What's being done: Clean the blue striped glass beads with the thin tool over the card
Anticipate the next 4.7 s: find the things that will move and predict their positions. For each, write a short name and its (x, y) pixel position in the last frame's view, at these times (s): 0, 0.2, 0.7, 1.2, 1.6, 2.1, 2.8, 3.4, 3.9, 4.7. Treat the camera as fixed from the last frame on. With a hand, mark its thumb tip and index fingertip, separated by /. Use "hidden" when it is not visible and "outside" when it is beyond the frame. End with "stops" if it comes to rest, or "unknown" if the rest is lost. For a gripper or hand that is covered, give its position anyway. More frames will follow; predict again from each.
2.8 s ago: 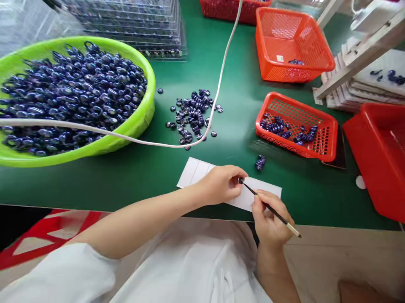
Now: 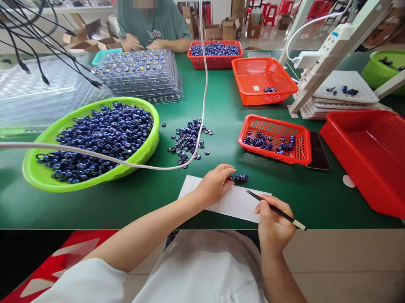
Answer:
black tweezers with pale end: (277, 210) (274, 206) (264, 193) (267, 195) (266, 195) (265, 194) (266, 194) (268, 195) (268, 194) (278, 200)
blue striped glass bead: (231, 178) (222, 185) (223, 191) (225, 197) (225, 197) (225, 197) (224, 196) (225, 197) hidden hidden
left hand: (229, 180)/(236, 174) (225, 186)/(228, 186) (222, 203)/(234, 201) (221, 204)/(236, 201) (221, 204)/(235, 202) (221, 204)/(234, 202) (221, 205)/(236, 201) (224, 205)/(237, 198) (225, 205)/(237, 198) (225, 201)/(235, 194)
right hand: (263, 202)/(265, 200) (260, 199)/(261, 197) (251, 191)/(253, 192) (254, 193)/(257, 194) (253, 193)/(256, 195) (252, 192)/(256, 194) (255, 192)/(259, 195) (254, 191)/(257, 193) (255, 190)/(257, 193) (264, 192)/(268, 195)

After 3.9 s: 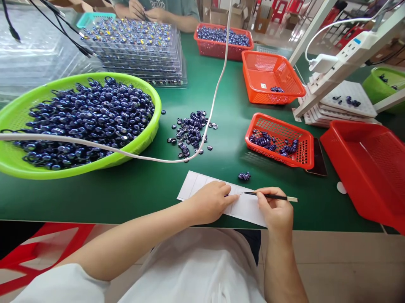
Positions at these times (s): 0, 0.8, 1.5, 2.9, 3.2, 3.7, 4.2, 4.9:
black tweezers with pale end: (271, 196) (282, 203) (279, 205) (276, 206) (273, 210) (268, 211) stops
left hand: (226, 203)/(238, 197) (226, 199)/(236, 193) (238, 192)/(236, 184) (237, 195)/(239, 189) stops
right hand: (258, 192)/(260, 194) (269, 195)/(272, 197) (268, 197)/(274, 201) (264, 198)/(269, 201) (258, 202)/(263, 203) (252, 204)/(256, 203) stops

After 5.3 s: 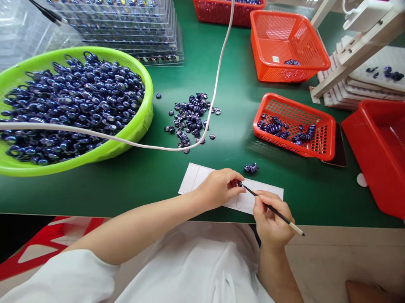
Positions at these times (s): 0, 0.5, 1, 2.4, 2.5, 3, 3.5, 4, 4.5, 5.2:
black tweezers with pale end: (273, 210) (278, 210) (273, 206) (286, 207) (287, 207) (299, 205) (298, 205) (298, 207) (298, 206) (281, 194)
blue striped glass bead: (240, 184) (239, 182) (239, 183) hidden hidden (206, 145) stops
right hand: (256, 201)/(260, 199) (259, 200)/(265, 197) (255, 198)/(259, 196) (272, 199)/(276, 198) (273, 199)/(276, 198) (285, 194)/(287, 195) (282, 194)/(285, 192) (284, 195)/(287, 197) (284, 196)/(286, 196) (267, 189)/(269, 191)

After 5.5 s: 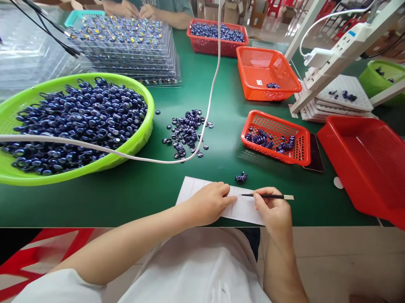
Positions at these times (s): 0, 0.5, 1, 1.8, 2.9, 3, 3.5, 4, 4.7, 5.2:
black tweezers with pale end: (267, 196) (269, 197) (268, 196) (276, 204) (273, 203) (272, 204) (266, 207) (262, 206) (262, 206) (257, 211)
left hand: (226, 202)/(235, 200) (225, 204)/(237, 198) (226, 204)/(236, 199) (230, 186)/(229, 187) (233, 189)/(232, 186) stops
right hand: (255, 192)/(257, 195) (257, 192)/(259, 196) (255, 193)/(257, 195) (263, 197)/(266, 199) (260, 196)/(264, 198) (260, 196)/(264, 198) (251, 201)/(254, 199) (248, 201)/(251, 198) (247, 201)/(250, 199) (243, 205)/(243, 201)

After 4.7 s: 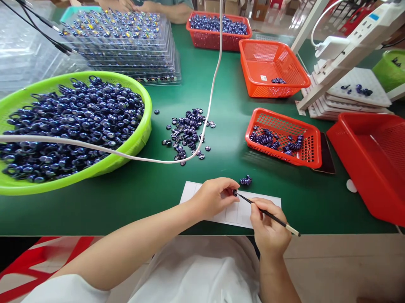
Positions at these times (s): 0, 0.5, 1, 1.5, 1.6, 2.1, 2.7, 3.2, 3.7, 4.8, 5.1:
black tweezers with pale end: (269, 214) (264, 219) (269, 218) (267, 212) (267, 212) (267, 212) (283, 215) (283, 215) (286, 216) (274, 205) (275, 205)
blue striped glass bead: (235, 193) (234, 192) (235, 191) (235, 192) (235, 192) (235, 192) (213, 175) (196, 160) stops
blue striped glass bead: hidden hidden hidden hidden hidden hidden hidden (242, 181) hidden (227, 206) (228, 205)
left hand: (237, 199)/(238, 190) (237, 197)/(238, 190) (238, 197)/(239, 190) (237, 198)/(239, 191) (237, 198)/(239, 190) (239, 200)/(240, 192) (226, 176)/(230, 165) (241, 184)/(244, 181) (236, 178)/(241, 179) (228, 215)/(242, 211) (229, 215)/(242, 211)
right hand: (252, 208)/(256, 205) (248, 211)/(249, 208) (253, 211)/(257, 208) (252, 206)/(254, 203) (253, 207)/(255, 204) (254, 206)/(255, 204) (268, 206)/(270, 206) (269, 206)/(272, 206) (275, 209)/(277, 209) (261, 202)/(263, 204) (262, 202)/(263, 204)

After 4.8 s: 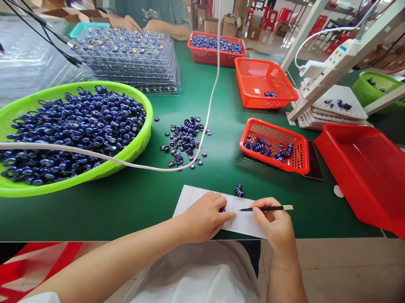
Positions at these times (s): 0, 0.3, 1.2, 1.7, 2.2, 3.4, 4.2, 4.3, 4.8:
black tweezers with pale end: (266, 209) (267, 208) (275, 209) (267, 210) stops
blue striped glass bead: (222, 210) (223, 210) hidden hidden hidden hidden (230, 196) stops
left hand: (223, 220)/(236, 216) (223, 219)/(236, 216) (221, 210)/(233, 207) (228, 198)/(237, 198) (231, 203)/(238, 203) (230, 201)/(234, 202) (234, 201)/(235, 194) stops
right hand: (254, 206)/(256, 208) (255, 206)/(256, 209) (262, 206)/(266, 208) (257, 206)/(262, 207) (256, 204)/(261, 206) (252, 209)/(256, 210) (256, 206)/(262, 208) (257, 206)/(262, 207) (253, 206)/(259, 207)

